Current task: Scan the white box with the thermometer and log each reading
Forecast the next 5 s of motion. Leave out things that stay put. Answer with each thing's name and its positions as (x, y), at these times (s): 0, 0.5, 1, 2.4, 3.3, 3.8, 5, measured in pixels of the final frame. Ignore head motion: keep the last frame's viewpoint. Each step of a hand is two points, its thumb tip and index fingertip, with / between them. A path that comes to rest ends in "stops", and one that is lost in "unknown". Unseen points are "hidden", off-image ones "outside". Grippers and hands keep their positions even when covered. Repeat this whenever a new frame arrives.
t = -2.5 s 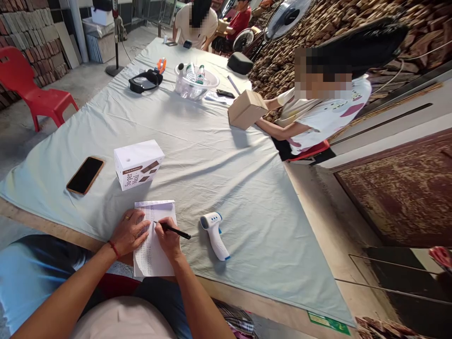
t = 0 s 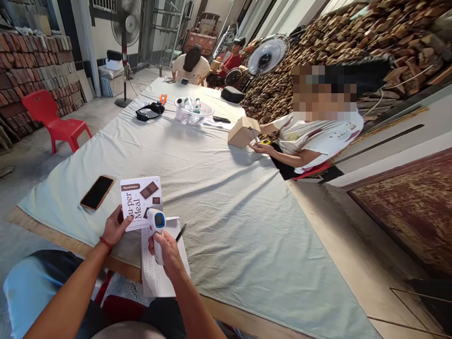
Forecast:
white Super Meal box: (141, 202) (141, 202) (141, 202) (143, 178) stops
white and blue infrared thermometer: (157, 231) (154, 230) (153, 233) (220, 243) (221, 252) stops
black pen: (179, 235) (179, 235) (179, 235) (179, 235) (204, 247) (181, 248) (180, 250)
left hand: (133, 215)/(130, 210) (133, 216)/(130, 210) (134, 218)/(129, 208) (146, 240)/(147, 229) (154, 256)/(157, 243) stops
right hand: (153, 233)/(153, 241) (150, 233)/(151, 241) (150, 236)/(149, 241) (214, 250)/(221, 244) (186, 237)/(182, 237) (165, 242)/(164, 244) (165, 242)/(164, 245)

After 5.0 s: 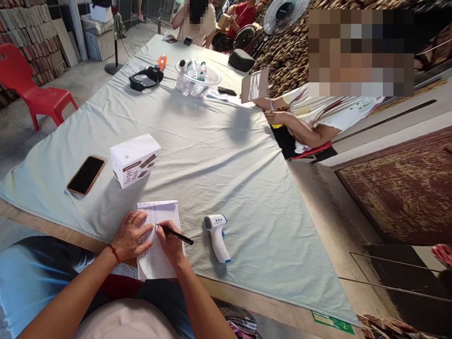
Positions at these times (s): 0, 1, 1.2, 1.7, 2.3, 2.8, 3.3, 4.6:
white Super Meal box: (136, 160) (136, 160) (136, 160) (136, 160) (136, 160) (136, 160) (133, 158) (133, 191)
white and blue infrared thermometer: (217, 235) (217, 235) (217, 235) (217, 235) (217, 235) (217, 235) (215, 226) (151, 225)
left hand: (150, 240)/(153, 228) (150, 240)/(153, 227) (150, 240)/(153, 227) (149, 240)/(153, 227) (150, 240)/(153, 227) (150, 233)/(150, 223) (134, 177)/(118, 164) (124, 205)/(120, 195)
right hand: (160, 227)/(159, 229) (162, 226)/(160, 227) (162, 225)/(160, 228) (162, 226)/(160, 228) (163, 226)/(161, 228) (177, 219)/(170, 212) (212, 233)/(222, 227) (151, 227)/(145, 232)

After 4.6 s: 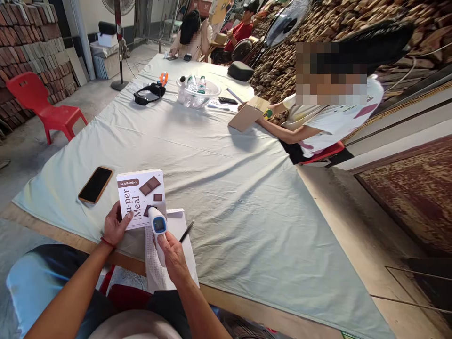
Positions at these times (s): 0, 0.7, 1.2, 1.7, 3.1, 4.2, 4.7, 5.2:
white Super Meal box: (141, 199) (141, 199) (130, 174) hidden (147, 166) stops
white and blue infrared thermometer: (159, 232) (165, 239) (210, 253) (221, 229) (220, 242) stops
black pen: (185, 234) (185, 234) (185, 234) (185, 234) (191, 244) stops
left hand: (132, 212)/(128, 204) (134, 214)/(129, 202) (131, 190)/(122, 186) unknown
right hand: (159, 234)/(154, 239) (165, 241)/(157, 237) (207, 262)/(190, 242) (215, 237)/(215, 230) (171, 237)/(169, 237) stops

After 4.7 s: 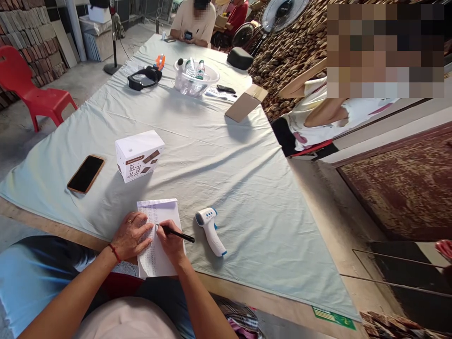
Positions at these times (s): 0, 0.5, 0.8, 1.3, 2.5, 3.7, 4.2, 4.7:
white Super Meal box: (139, 155) (139, 155) (139, 155) (139, 155) (139, 155) (135, 185) stops
white and blue infrared thermometer: (210, 230) (210, 230) (210, 230) (210, 230) (210, 230) (154, 221) stops
black pen: (177, 234) (180, 234) (178, 233) (178, 233) (174, 232) (166, 219) stops
left hand: (149, 237)/(153, 227) (149, 237)/(153, 227) (149, 237)/(153, 227) (149, 237)/(153, 227) (149, 235)/(151, 223) (130, 201)/(123, 194) stops
right hand: (161, 227)/(159, 229) (162, 226)/(160, 229) (162, 226)/(160, 228) (162, 226)/(161, 229) (177, 221)/(169, 209) (153, 229)/(149, 229) (150, 223)/(145, 221) (150, 224)/(146, 224)

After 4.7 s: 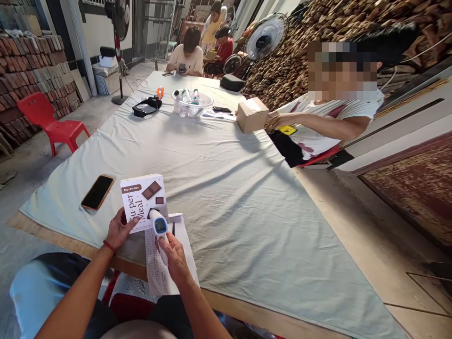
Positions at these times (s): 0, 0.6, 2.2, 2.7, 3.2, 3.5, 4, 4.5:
white Super Meal box: (143, 202) (143, 201) (146, 177) stops
white and blue infrared thermometer: (160, 233) (180, 234) (217, 242) stops
black pen: (174, 233) (174, 233) (182, 253) (200, 257) (192, 254) stops
left hand: (138, 218)/(133, 211) (140, 219)/(133, 211) (161, 260)/(163, 247) stops
right hand: (159, 238)/(155, 238) (177, 237)/(172, 233) (184, 237)/(177, 228) (182, 240)/(173, 236) (171, 244)/(170, 247) stops

